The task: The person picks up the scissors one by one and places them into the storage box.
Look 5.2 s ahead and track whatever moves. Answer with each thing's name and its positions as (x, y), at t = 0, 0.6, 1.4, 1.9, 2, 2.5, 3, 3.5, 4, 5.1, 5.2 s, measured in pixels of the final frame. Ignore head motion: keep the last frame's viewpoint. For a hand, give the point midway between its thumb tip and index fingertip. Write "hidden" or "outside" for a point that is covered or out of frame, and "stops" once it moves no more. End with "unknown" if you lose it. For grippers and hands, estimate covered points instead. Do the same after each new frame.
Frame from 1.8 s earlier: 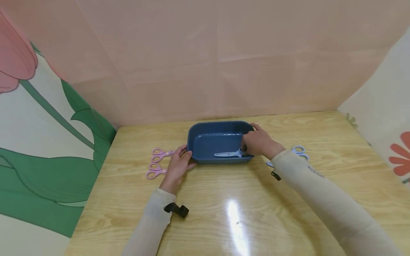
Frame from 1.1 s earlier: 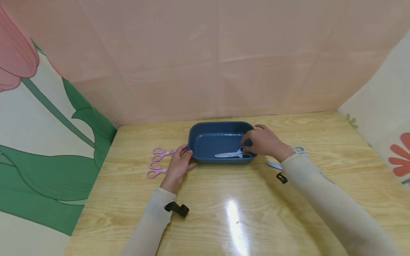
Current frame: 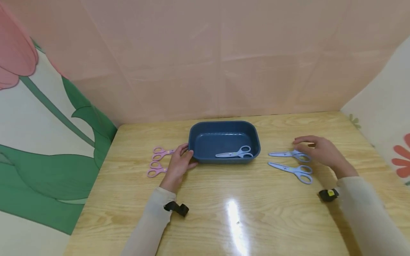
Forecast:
light blue scissors: (290, 154) (290, 154) (290, 155) (290, 155) (290, 154) (291, 153) (290, 150) (290, 150) (290, 147) (287, 142) (287, 141)
right hand: (302, 145) (307, 153) (305, 155) (305, 156) (305, 155) (306, 153) (305, 152) (305, 153) (305, 149) (303, 145) (303, 145)

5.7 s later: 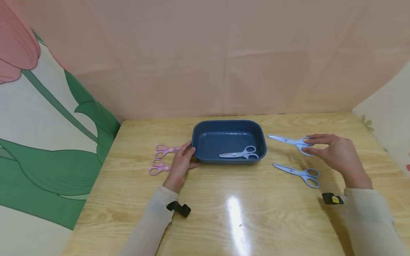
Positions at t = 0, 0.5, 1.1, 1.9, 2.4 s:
light blue scissors: (294, 142) (289, 137) (284, 132) (272, 130) (264, 131)
right hand: (310, 147) (307, 141) (301, 135) (290, 132) (283, 133)

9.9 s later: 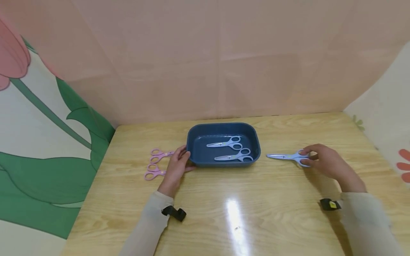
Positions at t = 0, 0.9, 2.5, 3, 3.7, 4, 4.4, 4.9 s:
light blue scissors: (291, 157) hidden (284, 156) (285, 149) (286, 146) (287, 145) (280, 148) (270, 147)

